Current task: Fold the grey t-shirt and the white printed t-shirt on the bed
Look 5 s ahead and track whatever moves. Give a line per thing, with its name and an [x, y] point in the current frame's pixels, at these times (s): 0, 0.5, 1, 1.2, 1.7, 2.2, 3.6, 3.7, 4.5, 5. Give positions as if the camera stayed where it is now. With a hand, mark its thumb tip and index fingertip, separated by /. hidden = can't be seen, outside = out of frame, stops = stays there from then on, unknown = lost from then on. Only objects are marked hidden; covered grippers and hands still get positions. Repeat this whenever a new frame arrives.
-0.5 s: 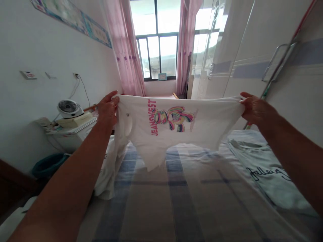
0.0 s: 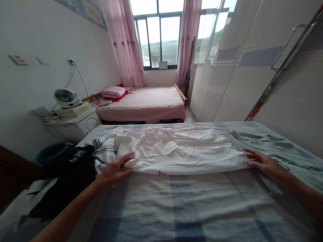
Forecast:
white printed t-shirt: [183, 152] [187, 151] [187, 151] [187, 152] [186, 158] [187, 161] [186, 166] stops
left hand: [131, 169]/[134, 154] [96, 140]/[98, 139] [139, 158]/[136, 154] [139, 158]/[136, 161] [125, 169]/[126, 164] [132, 172]/[132, 164] [149, 134]/[146, 133] [150, 135]/[148, 135] [149, 131]/[149, 130] [148, 128]/[148, 129]
right hand: [245, 160]/[242, 150] [243, 159]/[242, 153] [242, 159]/[241, 153] [240, 158]/[239, 152] [254, 167]/[248, 153] [252, 171]/[247, 162] [217, 136]/[214, 134] [214, 137]/[212, 135] [220, 134]/[215, 133] [220, 135]/[218, 135]

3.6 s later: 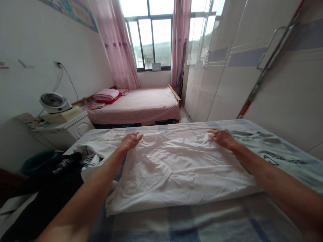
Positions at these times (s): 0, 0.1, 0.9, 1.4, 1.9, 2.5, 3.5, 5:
white printed t-shirt: [182, 168] [181, 170] [180, 170] [181, 170] [181, 167] [183, 166] [178, 163] [185, 159]
left hand: [143, 136]/[140, 136] [145, 138]/[142, 137] [143, 134]/[143, 132] [141, 131]/[142, 131] [134, 132]/[135, 132] [141, 131]/[141, 132] [132, 171]/[136, 167] [132, 175]/[134, 178]
right hand: [211, 136]/[208, 134] [208, 137]/[206, 135] [214, 133]/[209, 133] [214, 134]/[212, 134] [226, 133]/[225, 133] [211, 130]/[211, 130] [210, 166]/[205, 158] [171, 173]/[165, 176]

